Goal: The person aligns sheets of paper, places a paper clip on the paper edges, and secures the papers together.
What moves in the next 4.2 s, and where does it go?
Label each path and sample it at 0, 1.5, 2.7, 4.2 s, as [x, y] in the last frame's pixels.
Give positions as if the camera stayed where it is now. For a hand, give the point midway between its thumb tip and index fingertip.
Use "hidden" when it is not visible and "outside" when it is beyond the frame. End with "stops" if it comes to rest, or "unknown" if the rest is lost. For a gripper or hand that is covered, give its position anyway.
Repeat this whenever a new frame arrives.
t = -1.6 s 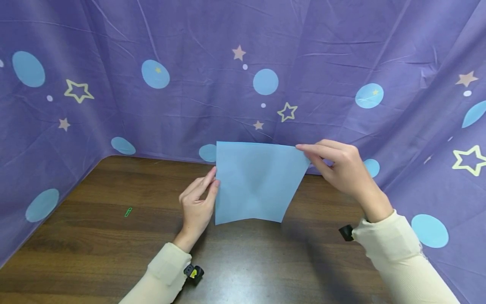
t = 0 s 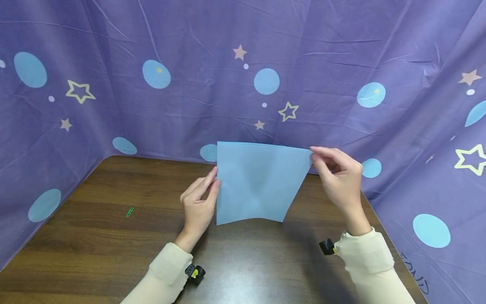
right hand: [308, 152] [308, 154] [306, 159] [304, 169]

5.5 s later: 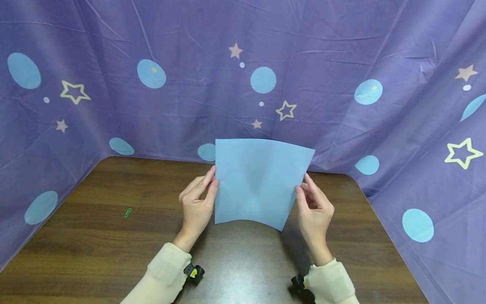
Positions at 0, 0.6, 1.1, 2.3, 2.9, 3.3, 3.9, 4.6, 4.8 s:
right hand: [296, 181] [295, 185] [294, 189] [292, 193] [292, 193] stops

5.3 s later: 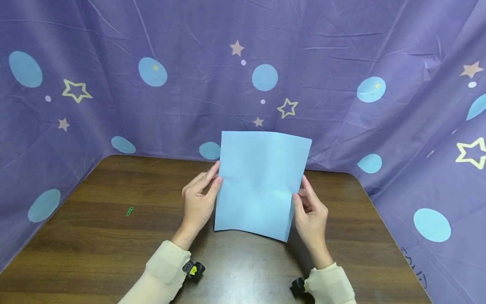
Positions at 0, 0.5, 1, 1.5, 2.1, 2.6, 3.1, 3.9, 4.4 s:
stack of light blue paper sheets: [260, 183] [258, 189] [254, 193] [252, 196] stops
right hand: [293, 187] [291, 187] [286, 188] [283, 190] stops

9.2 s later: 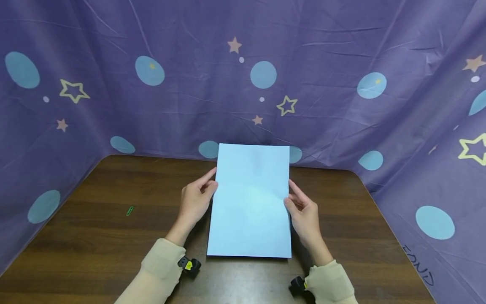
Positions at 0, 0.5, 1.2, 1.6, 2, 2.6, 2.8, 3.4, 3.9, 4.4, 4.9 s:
left hand: [211, 174] [211, 175] [210, 176] [210, 176] [211, 176] [211, 178] [211, 177] [197, 171] [172, 171] [145, 179] [131, 200]

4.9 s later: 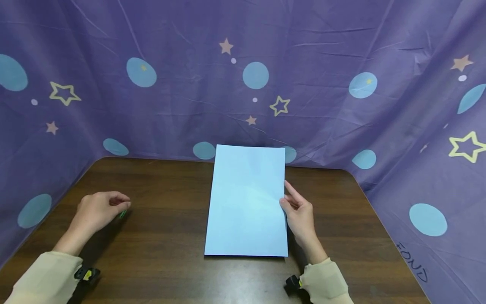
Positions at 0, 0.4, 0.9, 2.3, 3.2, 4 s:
green paper clip: [123, 214] [124, 213] [124, 212] [129, 211] [135, 204] [153, 193]
left hand: [124, 203] [118, 213] [117, 216] [117, 213] [127, 205] [146, 193]

